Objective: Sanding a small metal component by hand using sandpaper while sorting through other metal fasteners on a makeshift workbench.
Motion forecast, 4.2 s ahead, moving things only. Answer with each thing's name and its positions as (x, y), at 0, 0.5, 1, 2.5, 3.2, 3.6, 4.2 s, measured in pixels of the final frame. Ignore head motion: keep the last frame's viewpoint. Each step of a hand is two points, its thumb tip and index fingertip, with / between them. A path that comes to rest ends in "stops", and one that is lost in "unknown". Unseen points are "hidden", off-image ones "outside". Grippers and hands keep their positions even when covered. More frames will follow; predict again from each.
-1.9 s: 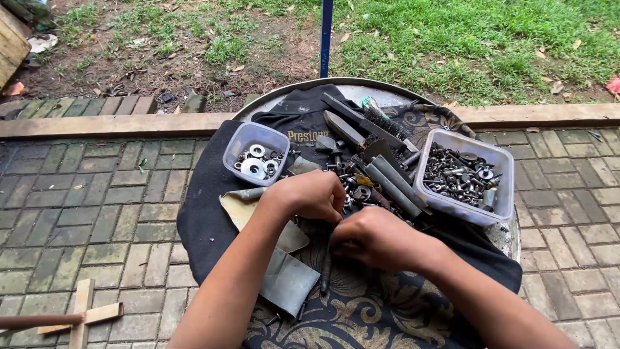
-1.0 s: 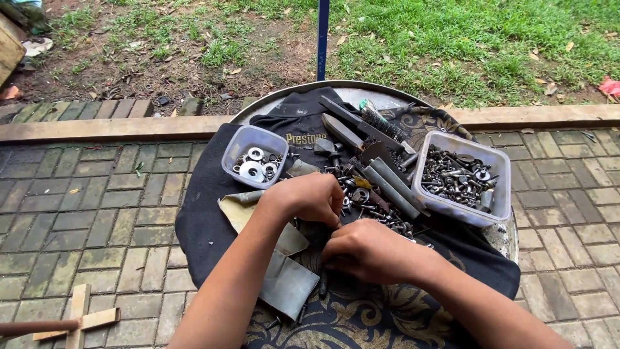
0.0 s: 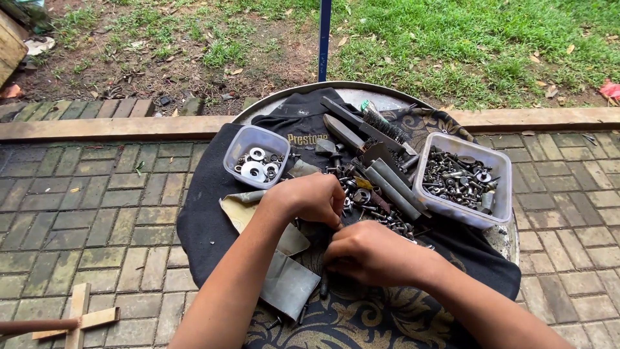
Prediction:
dark metal rod: (325, 276) (327, 264) (324, 277) (324, 282) hidden hidden hidden
right hand: (328, 270)/(327, 266) (333, 252)/(333, 250) (329, 268)/(325, 264) (331, 272)/(324, 267) (330, 278)/(325, 272) (333, 272)/(340, 272) (330, 277)/(339, 277)

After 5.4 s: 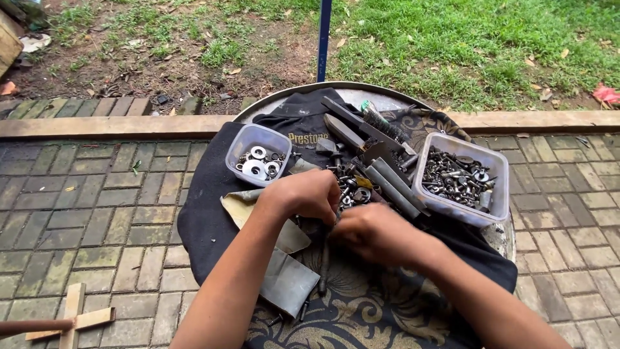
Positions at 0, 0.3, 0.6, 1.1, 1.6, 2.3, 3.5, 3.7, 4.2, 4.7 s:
small sandpaper scrap: hidden (353, 214) (349, 228) (346, 227) (344, 240) (339, 232) hidden hidden hidden hidden
right hand: (342, 243)/(348, 242) (350, 220)/(341, 213) (351, 233)/(344, 234) (347, 232)/(337, 233) (349, 243)/(342, 244) (341, 238)/(335, 234) (333, 247)/(331, 246) (334, 259)/(330, 257) (335, 258)/(326, 252) (340, 245)/(331, 242)

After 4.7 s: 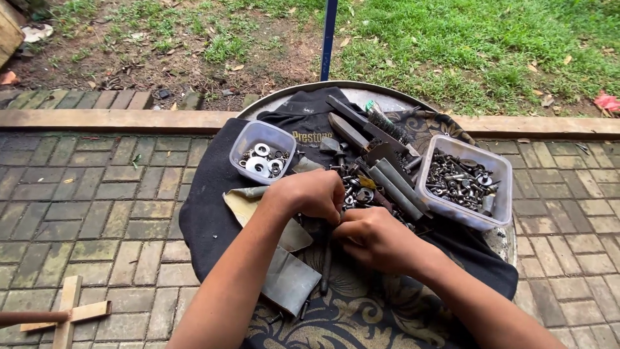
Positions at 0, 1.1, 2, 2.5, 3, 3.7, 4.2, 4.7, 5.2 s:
dark metal rod: (327, 260) (325, 276) (326, 266) (327, 261) (327, 270) (327, 260) (327, 264) (328, 259) (330, 257)
right hand: (342, 244)/(334, 242) (332, 272)/(322, 266) (335, 276)/(329, 270) (341, 255)/(347, 250) (334, 261)/(333, 259) (342, 248)/(339, 245) (341, 264)/(330, 256) (339, 249)/(350, 247) (347, 244)/(347, 239)

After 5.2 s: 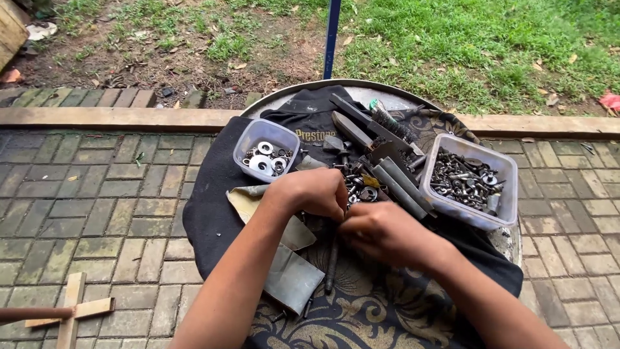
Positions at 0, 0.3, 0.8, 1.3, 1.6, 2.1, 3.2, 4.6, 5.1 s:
right hand: (351, 244)/(351, 239) (346, 246)/(347, 243) (345, 255)/(349, 254) (349, 240)/(348, 239) (349, 240)/(349, 240) (342, 250)/(349, 250) (348, 239)/(349, 239) (350, 234)/(353, 238) (347, 244)/(345, 249)

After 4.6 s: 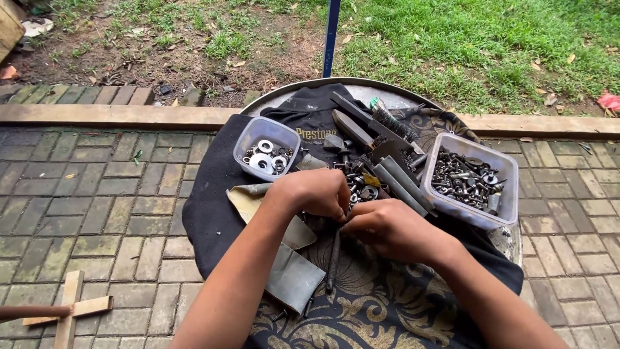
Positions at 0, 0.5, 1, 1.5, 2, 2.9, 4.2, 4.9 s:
right hand: (350, 234)/(353, 238) (347, 243)/(346, 249) (343, 240)/(346, 244) (341, 253)/(342, 256) (348, 229)/(348, 230) (350, 244)/(341, 243) (347, 245)/(342, 243) (347, 250)/(342, 246)

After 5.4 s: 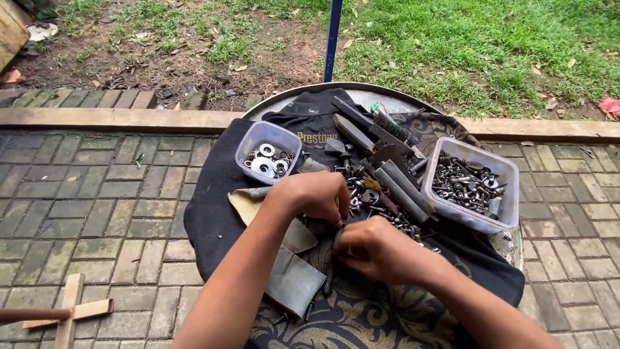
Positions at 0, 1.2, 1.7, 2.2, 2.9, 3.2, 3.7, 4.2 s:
right hand: (341, 260)/(336, 259) (344, 263)/(339, 262) (342, 264)/(335, 261) (345, 255)/(339, 252) (341, 269)/(333, 264) (345, 257)/(342, 252) (342, 266)/(334, 263) (346, 253)/(348, 250)

